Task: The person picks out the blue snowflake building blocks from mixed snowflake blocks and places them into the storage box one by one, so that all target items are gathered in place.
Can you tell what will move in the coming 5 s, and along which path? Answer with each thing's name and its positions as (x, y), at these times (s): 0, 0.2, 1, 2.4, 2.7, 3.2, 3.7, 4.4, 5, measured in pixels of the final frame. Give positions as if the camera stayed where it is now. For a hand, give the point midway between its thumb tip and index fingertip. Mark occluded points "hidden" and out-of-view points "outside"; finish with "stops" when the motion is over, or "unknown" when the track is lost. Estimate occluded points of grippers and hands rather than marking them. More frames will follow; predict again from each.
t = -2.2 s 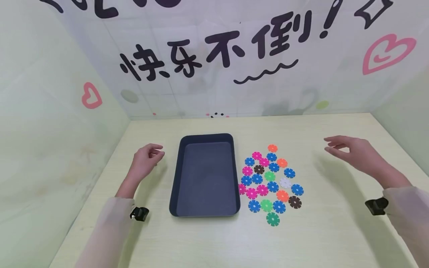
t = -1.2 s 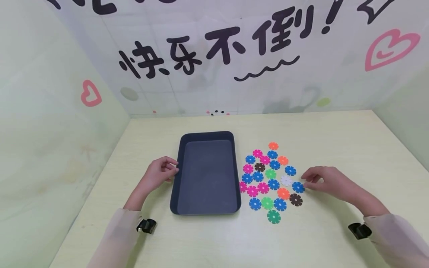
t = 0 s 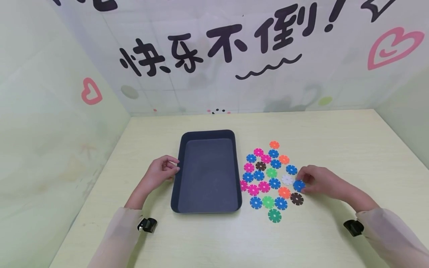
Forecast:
blue snowflake block: (299, 185) (299, 185) (300, 186) (283, 174) (272, 171) (252, 168) (233, 163) (212, 161) (197, 162)
right hand: (301, 188) (301, 188) (303, 188) (285, 174) (275, 171) (254, 166) (234, 161) (211, 159) (195, 159)

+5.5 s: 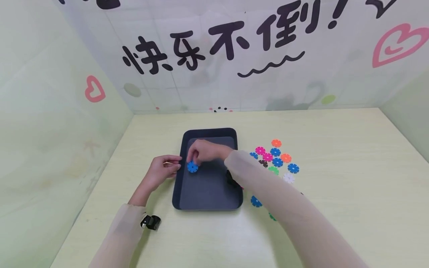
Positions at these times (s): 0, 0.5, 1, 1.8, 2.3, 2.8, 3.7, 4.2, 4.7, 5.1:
blue snowflake block: (192, 167) (192, 175) (191, 178) stops
right hand: (192, 163) (191, 171) (190, 174) (187, 174) (189, 169) (200, 160) (233, 161) (251, 165) (268, 167) (281, 166)

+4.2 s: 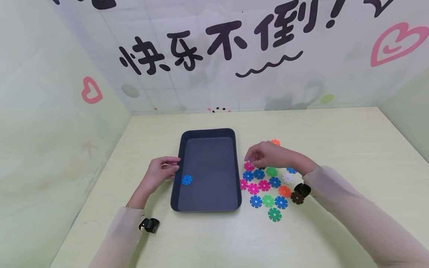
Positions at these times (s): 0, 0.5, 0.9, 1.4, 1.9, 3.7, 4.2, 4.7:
right hand: (249, 166) (266, 167) (279, 166) (293, 166) (295, 169) stops

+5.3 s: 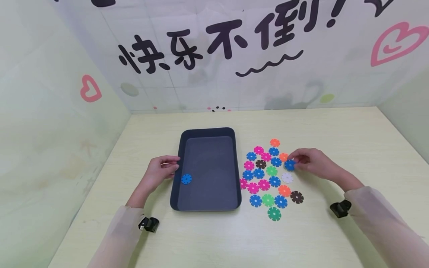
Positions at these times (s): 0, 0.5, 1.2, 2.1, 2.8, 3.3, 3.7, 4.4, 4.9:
blue snowflake block: (290, 165) (277, 162) (254, 168) (220, 162) (201, 156) (191, 149) (187, 151) (188, 162) (187, 166)
right hand: (294, 165) (281, 163) (255, 166) (220, 160) (200, 152) (190, 145) (188, 147) (188, 159) (188, 163)

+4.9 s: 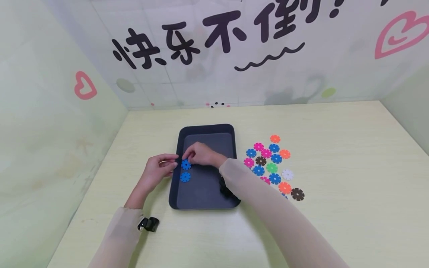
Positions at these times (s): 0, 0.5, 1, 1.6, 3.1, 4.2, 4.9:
right hand: (186, 161) (185, 162) (185, 160) (182, 154) (265, 135) (277, 147) (276, 149)

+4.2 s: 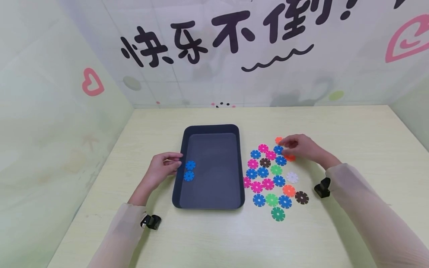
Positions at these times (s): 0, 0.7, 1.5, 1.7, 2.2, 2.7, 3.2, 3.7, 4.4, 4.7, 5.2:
blue snowflake block: (279, 150) (279, 150) (279, 149) (279, 149) (279, 149) (280, 149) (278, 148) (275, 144) (259, 140) (250, 142) (235, 143)
right hand: (283, 149) (281, 151) (282, 151) (282, 151) (283, 150) (282, 150) (282, 147) (279, 142) (261, 139) (251, 140) (236, 140)

